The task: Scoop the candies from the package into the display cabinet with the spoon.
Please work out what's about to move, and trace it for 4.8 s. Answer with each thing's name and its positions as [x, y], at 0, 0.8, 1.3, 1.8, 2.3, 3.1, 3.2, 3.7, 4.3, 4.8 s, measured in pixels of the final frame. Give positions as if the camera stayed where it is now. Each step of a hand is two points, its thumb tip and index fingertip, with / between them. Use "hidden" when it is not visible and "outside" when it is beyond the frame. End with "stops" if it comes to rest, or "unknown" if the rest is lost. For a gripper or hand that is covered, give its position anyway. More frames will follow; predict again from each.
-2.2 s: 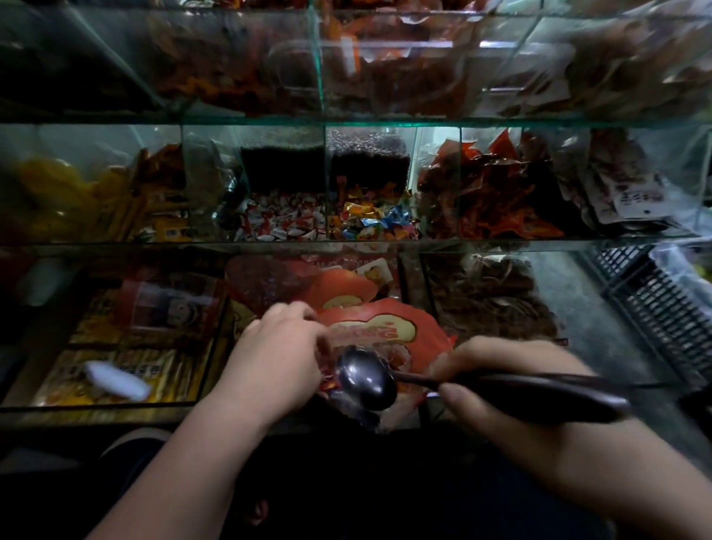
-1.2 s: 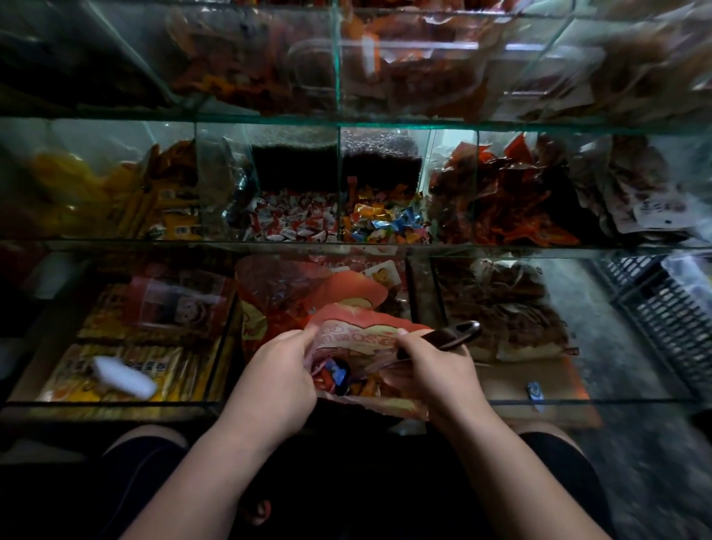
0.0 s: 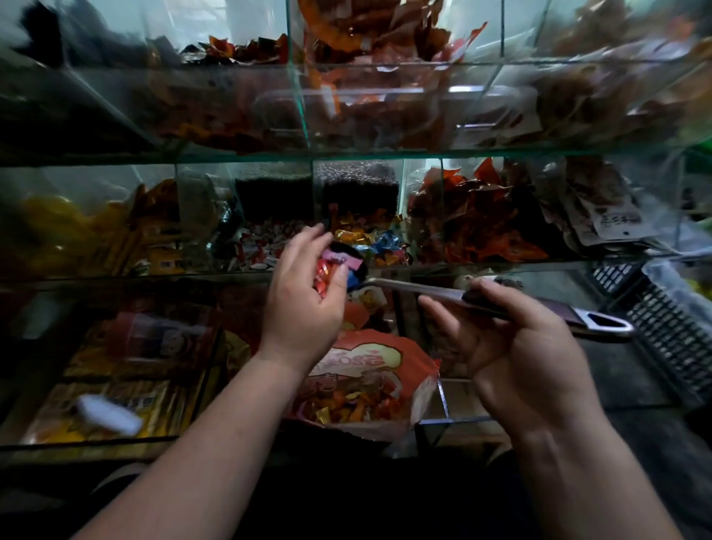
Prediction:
metal spoon with dark handle: [462, 297] [405, 254] [479, 357] [365, 395] [384, 376] [419, 374] [428, 373] [475, 367] [461, 266] [395, 241]
red plastic candy bag: [362, 384] [362, 384] [362, 384] [346, 371] [348, 380] [359, 381] [360, 385] stops
scoop of orange candies: hidden hidden hidden hidden [315, 409] [323, 393] [335, 391] [349, 365] [341, 237] [343, 244]
left hand: [337, 264]/[328, 233] [335, 286]/[322, 253] [327, 342]/[331, 328] [285, 387]/[312, 369] [275, 390]/[300, 360] [284, 375]/[301, 361] [304, 373]/[321, 363] [360, 361]/[347, 331] [346, 245]/[324, 211] [328, 282]/[315, 253]
right hand: [469, 281]/[467, 287] [400, 265]/[394, 257] [452, 360]/[459, 387] [353, 413]/[358, 409] [381, 379]/[380, 379] [420, 367]/[415, 366] [430, 360]/[426, 361] [463, 382]/[462, 357] [465, 253]/[465, 256] [391, 257]/[386, 246]

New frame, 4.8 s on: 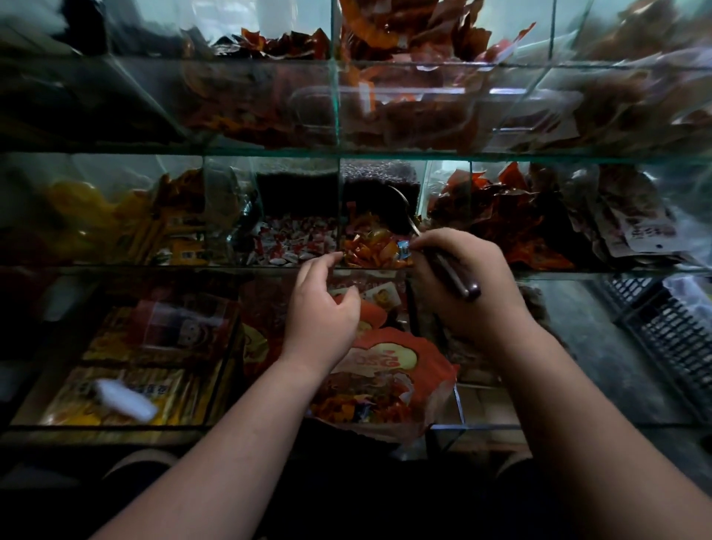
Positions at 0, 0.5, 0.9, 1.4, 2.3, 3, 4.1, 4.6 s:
metal spoon with dark handle: [425, 243] [504, 375] [378, 397] [365, 389] [420, 378] [477, 385] [412, 246] [495, 314]
red plastic candy bag: [378, 385] [378, 385] [364, 368] [371, 372] [364, 380] stops
scoop of orange and blue candies: hidden hidden hidden hidden [331, 394] [352, 379] [371, 237] hidden
left hand: [351, 280]/[339, 251] [341, 337]/[344, 317] [300, 377]/[324, 358] [295, 380]/[324, 350] [298, 369]/[314, 347] [360, 375]/[346, 344] [355, 290]/[346, 261] [355, 301]/[332, 254]
right hand: [420, 259]/[414, 248] [484, 372]/[476, 357] [375, 406]/[371, 408] [353, 389]/[355, 397] [416, 367]/[417, 372] [463, 392]/[464, 378] [408, 251]/[403, 245] [480, 325]/[482, 326]

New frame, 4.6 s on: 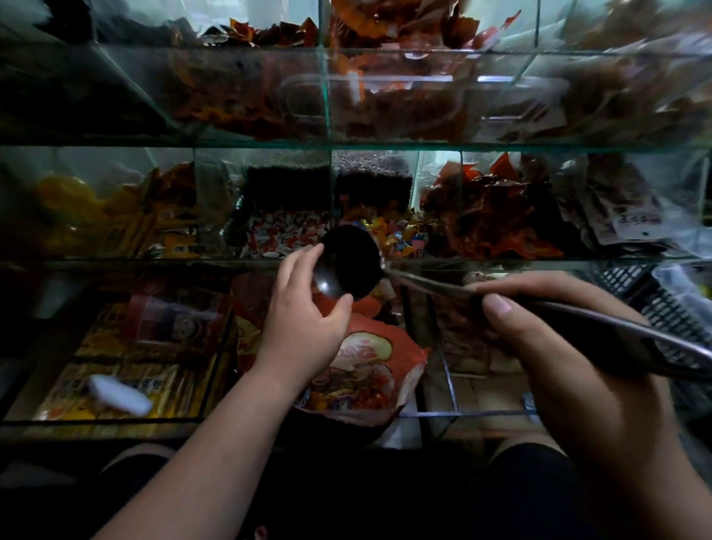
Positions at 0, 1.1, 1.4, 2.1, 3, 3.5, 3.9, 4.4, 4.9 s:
metal spoon with dark handle: [484, 298] [360, 371] [379, 364] [447, 360] [492, 267] [401, 229] [381, 294] [356, 375] [379, 367]
red plastic candy bag: [358, 371] [344, 362] [346, 372] [358, 365] [358, 365] [358, 365] [358, 365] [342, 367] [341, 371]
scoop of mixed wrapped candies: hidden hidden [318, 384] [344, 361] [371, 235] hidden hidden hidden hidden
left hand: [347, 290]/[324, 244] [285, 381]/[298, 329] [280, 380]/[284, 324] [356, 357]/[352, 331] [349, 237]/[330, 213] [352, 288]/[317, 240] [369, 305]/[342, 243] [277, 398]/[298, 368] [278, 387]/[293, 330]
right hand: [469, 310]/[471, 310] [349, 365]/[355, 377] [377, 347]/[381, 361] [437, 350]/[442, 350] [508, 253]/[501, 254] [396, 246]/[388, 236] unknown

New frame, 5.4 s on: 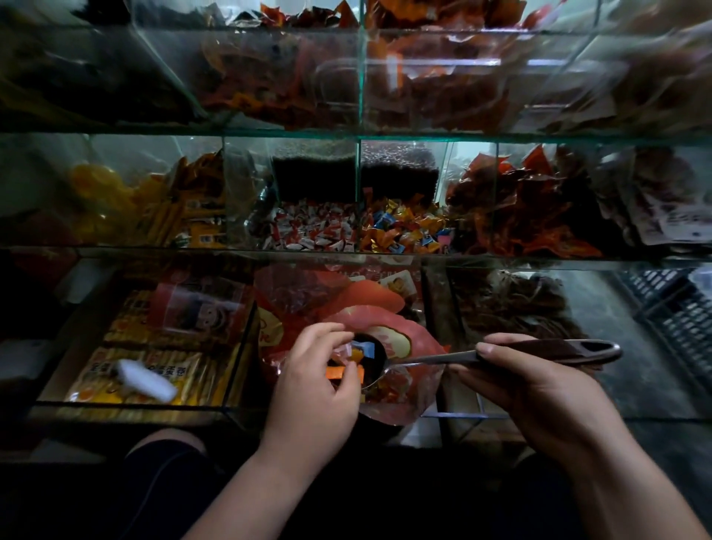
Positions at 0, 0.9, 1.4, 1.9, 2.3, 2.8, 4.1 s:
metal spoon with dark handle: [473, 355] [544, 246] [445, 206] [504, 339] [413, 375] [388, 370] [502, 362]
red plastic candy bag: [378, 365] [378, 365] [378, 365] [378, 365] [417, 357] [410, 357] [398, 371]
scoop of orange and blue candies: [348, 361] [411, 206] hidden hidden hidden hidden hidden
left hand: [351, 354]/[354, 332] [360, 240]/[342, 216] [370, 259]/[340, 239] [311, 332]/[299, 316] [372, 346]/[372, 358] [350, 349]/[342, 372] [404, 372]/[389, 354]
right hand: [477, 355]/[477, 345] [558, 234]/[560, 235] [440, 218]/[434, 210] [466, 341]/[469, 357] [410, 392]/[401, 390] [383, 374]/[375, 379] [494, 343]/[498, 345]

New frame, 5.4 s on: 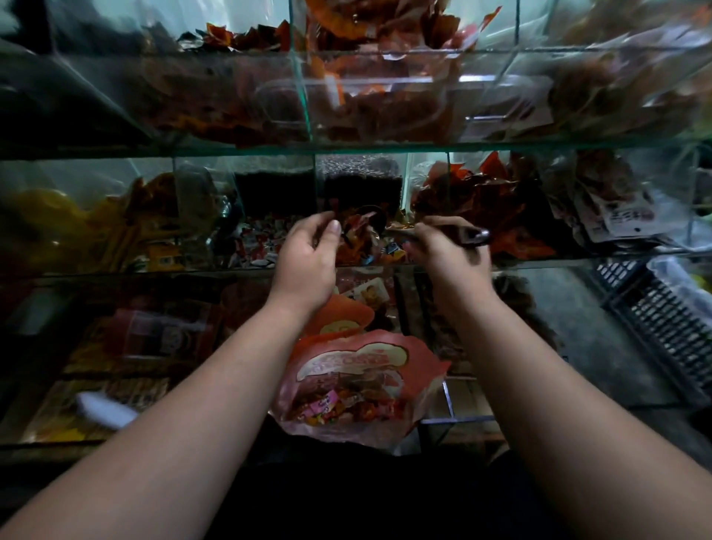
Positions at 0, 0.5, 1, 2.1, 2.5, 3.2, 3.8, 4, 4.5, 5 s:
metal spoon with dark handle: [414, 234] [448, 256] [432, 400] [359, 394] [366, 389] [451, 371] [513, 341] [506, 283] [407, 234] [487, 354]
scoop of mixed wrapped candies: hidden hidden hidden hidden hidden [334, 386] [362, 309] [369, 248] hidden hidden
left hand: [334, 221]/[332, 214] [338, 265]/[334, 243] [286, 390]/[303, 389] [275, 385]/[302, 355] [276, 386]/[304, 355] [335, 383]/[352, 363] [357, 307]/[361, 268] [376, 246]/[376, 208] [334, 275]/[324, 249] [312, 333]/[302, 325]
right hand: [418, 226]/[420, 223] [445, 258]/[441, 248] [428, 401]/[422, 394] [345, 392]/[349, 404] [356, 387]/[355, 394] [463, 337]/[463, 362] [507, 342]/[512, 332] [502, 273]/[512, 275] [406, 265]/[399, 248] [489, 534]/[463, 418]

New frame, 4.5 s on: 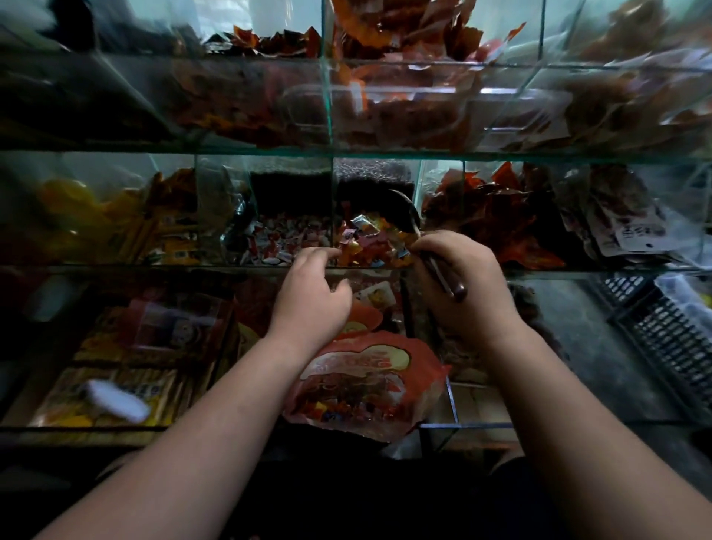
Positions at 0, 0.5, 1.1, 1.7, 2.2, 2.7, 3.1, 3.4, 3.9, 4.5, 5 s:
metal spoon with dark handle: [422, 239] [500, 359] [375, 395] [377, 383] [430, 368] [481, 370] [493, 366] [507, 322] [433, 243] [445, 277] [443, 384]
red plastic candy bag: [363, 385] [363, 385] [357, 369] [353, 373] [356, 372] [366, 378] [366, 378] [366, 378] [366, 378] [366, 378] [349, 376]
scoop of pink and orange candies: hidden hidden hidden hidden [338, 390] [367, 373] [362, 351] [371, 299] [377, 245] hidden hidden
left hand: [347, 276]/[338, 250] [324, 332]/[314, 323] [316, 367]/[304, 370] [305, 371]/[293, 378] [296, 351]/[291, 346] [375, 368]/[363, 340] [362, 347]/[362, 320] [381, 295]/[379, 271] [364, 264]/[353, 233] [367, 277]/[344, 226] [295, 372]/[290, 336]
right hand: [418, 270]/[412, 252] [502, 530]/[472, 421] [367, 408]/[371, 404] [363, 383]/[364, 386] [431, 341]/[430, 355] [470, 389]/[470, 364] [490, 373]/[492, 358] [498, 320]/[502, 308] [429, 245]/[429, 236] [438, 290]/[436, 283] [419, 359]/[418, 374]

